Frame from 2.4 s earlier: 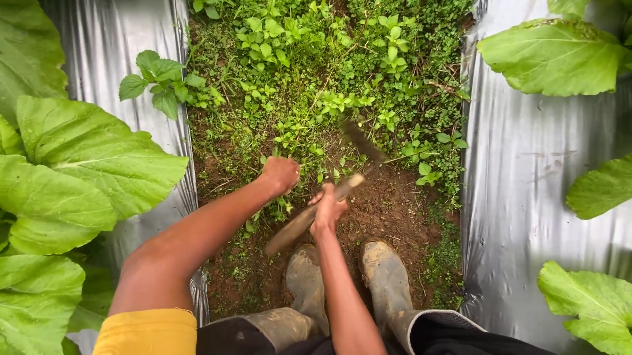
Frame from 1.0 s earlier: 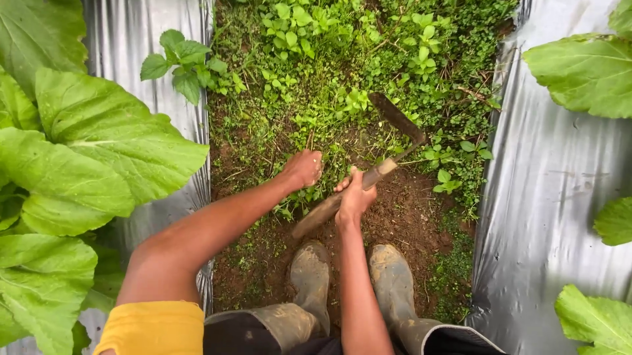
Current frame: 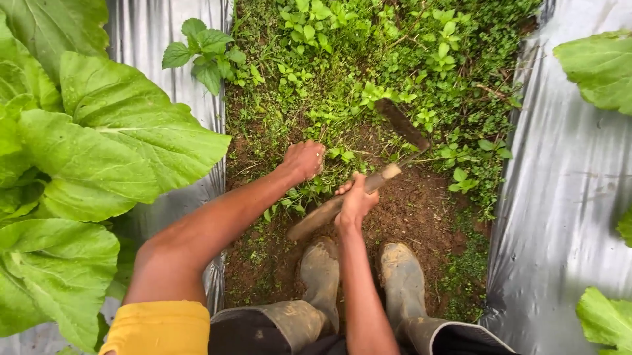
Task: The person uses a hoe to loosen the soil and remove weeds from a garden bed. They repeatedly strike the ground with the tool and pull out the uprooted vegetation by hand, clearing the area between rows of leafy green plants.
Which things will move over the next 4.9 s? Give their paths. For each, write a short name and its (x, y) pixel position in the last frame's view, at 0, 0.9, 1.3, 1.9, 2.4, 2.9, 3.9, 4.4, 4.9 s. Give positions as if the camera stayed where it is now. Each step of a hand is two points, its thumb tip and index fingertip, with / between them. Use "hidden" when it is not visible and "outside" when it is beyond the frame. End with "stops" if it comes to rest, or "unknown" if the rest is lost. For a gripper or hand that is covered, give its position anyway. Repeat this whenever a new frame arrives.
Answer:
wooden-handled hand hoe: (374, 180) (371, 193) (356, 189) (360, 181) (363, 175) (370, 178) (360, 187) (332, 205) (374, 195)
clump of uprooted weeds: (306, 189) (313, 204) (318, 194) (315, 194) (310, 190) (310, 193) (313, 200) (314, 192) (315, 203)
left hand: (320, 155)/(316, 167) (344, 183)/(359, 153) (329, 180)/(340, 167) (328, 143)/(320, 125) (316, 158)/(315, 161) (315, 160)/(314, 165) (300, 181)/(300, 187) (294, 188)/(292, 180) (332, 206)/(327, 160)
right hand: (352, 176)/(352, 179) (351, 190)/(351, 192) (341, 190)/(340, 194) (345, 181)/(343, 186) (345, 179)/(344, 183) (352, 181)/(350, 185) (341, 192)/(341, 196) (318, 214)/(316, 219) (357, 196)/(356, 197)

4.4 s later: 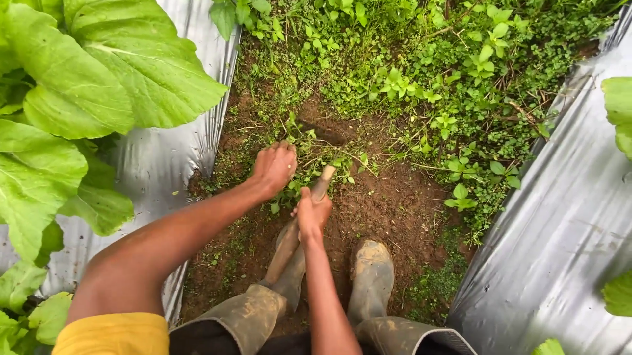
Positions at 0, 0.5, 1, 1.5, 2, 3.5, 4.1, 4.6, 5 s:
wooden-handled hand hoe: (321, 186) (365, 187) (368, 190) (379, 203) (420, 220) (418, 258) (416, 254) (422, 258) (430, 269)
clump of uprooted weeds: (308, 169) (305, 180) (317, 160) (304, 146) (291, 185) stops
left hand: (289, 159)/(290, 151) (322, 188)/(329, 141) (315, 141)/(321, 128) (299, 140)/(311, 122) (428, 176)/(445, 165) (474, 217)/(463, 222) (458, 181)/(462, 174) (493, 209)/(475, 180) (492, 194)/(468, 191)
right hand: (304, 192)/(301, 196) (348, 184)/(347, 185) (348, 184)/(349, 190) (362, 191)/(366, 193) (414, 202)/(409, 209) (415, 242)/(410, 246) (411, 239)/(410, 243) (418, 243)/(415, 247) (426, 251)/(424, 255)

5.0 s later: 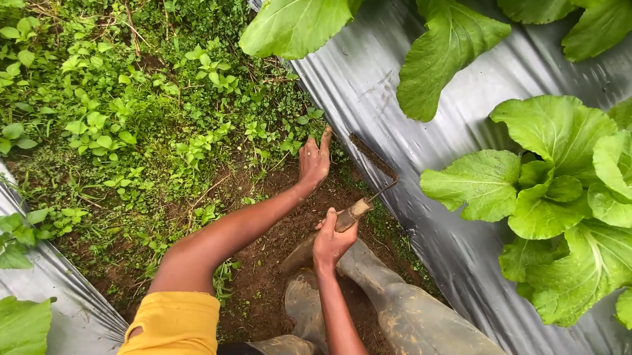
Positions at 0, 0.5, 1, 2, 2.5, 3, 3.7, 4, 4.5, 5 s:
wooden-handled hand hoe: (347, 218) (339, 215) (340, 214) (336, 207) (326, 202) (317, 190) (312, 201) (328, 202) (319, 195) (301, 184)
left hand: (325, 135)/(319, 146) (306, 151)/(309, 153) (287, 147)/(280, 139) (310, 144)/(309, 133) (306, 146)/(292, 136) (310, 153)/(305, 155) (298, 161)/(292, 157) (305, 154)/(295, 134) (292, 154)/(292, 149) (285, 159)/(287, 161)
right hand: (332, 211)/(333, 216) (325, 210)/(326, 214) (325, 209)/(326, 214) (322, 202)/(323, 207) (317, 197)/(319, 199) (304, 195)/(312, 193) (296, 201)/(301, 204) (315, 198)/(316, 200) (304, 195)/(308, 198) (290, 188)/(295, 193)

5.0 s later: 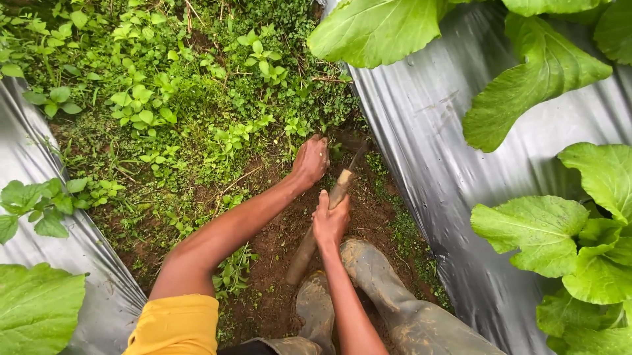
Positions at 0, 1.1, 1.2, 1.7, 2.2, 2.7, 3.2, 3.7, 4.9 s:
wooden-handled hand hoe: (338, 191) (322, 207) (330, 205) (328, 201) (326, 203) (329, 215) (338, 212) (326, 216) (322, 222)
left hand: (321, 161)/(323, 162) (294, 168)/(305, 153) (295, 171)/(305, 158) (291, 173)/(300, 168) (289, 189)/(283, 177) (322, 182)/(330, 168) (317, 176)/(325, 173) (300, 179)/(315, 173) (309, 182)/(308, 161)
right hand: (326, 194)/(329, 199) (310, 203)/(310, 208) (315, 199)/(315, 204) (312, 196)/(312, 201) (313, 197)/(313, 203) (318, 208)/(317, 212) (325, 205)/(323, 212) (314, 211)/(312, 214) (311, 219)/(309, 224)

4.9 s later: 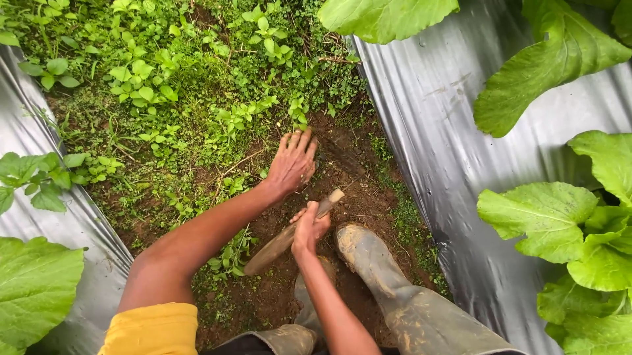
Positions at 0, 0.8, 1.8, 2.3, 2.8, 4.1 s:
wooden-handled hand hoe: (325, 206) (325, 183) (316, 195) (324, 191) (329, 190) (316, 202)
left hand: (312, 165)/(312, 143) (291, 157)/(296, 150) (289, 177)/(283, 163) (301, 163)/(296, 155) (297, 163)/(298, 161) (297, 148)/(282, 137)
right hand: (313, 202)/(312, 207) (311, 182)/(309, 187) (303, 194)/(301, 200) (309, 191)/(309, 196) (313, 186)/(312, 191) (299, 200)/(300, 204)

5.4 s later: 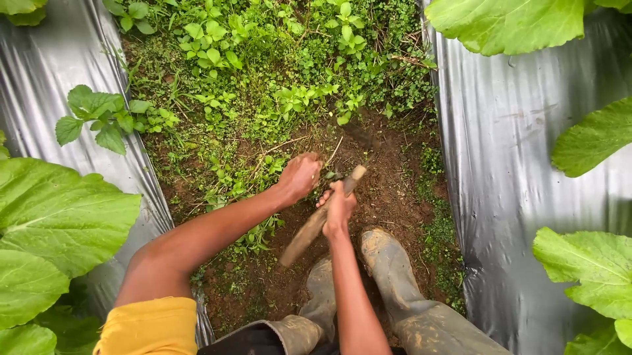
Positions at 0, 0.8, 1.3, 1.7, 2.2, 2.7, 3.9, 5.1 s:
wooden-handled hand hoe: (349, 183) (346, 201) (331, 211) (314, 225) (361, 189) (330, 194) (333, 197) (345, 188)
left hand: (314, 171)/(319, 169) (321, 201)/(331, 172) (267, 180)/(277, 163) (300, 178)/(303, 153) (311, 177)/(313, 156) (277, 182)/(286, 175) (298, 173)/(304, 165) (305, 154)/(300, 163)
right hand: (337, 182)/(338, 184) (329, 199)/(330, 201) (314, 206)/(315, 212) (299, 218)/(301, 223) (341, 183)/(340, 190) (312, 193)/(313, 197) (317, 195)/(319, 199) (325, 183)/(325, 187)

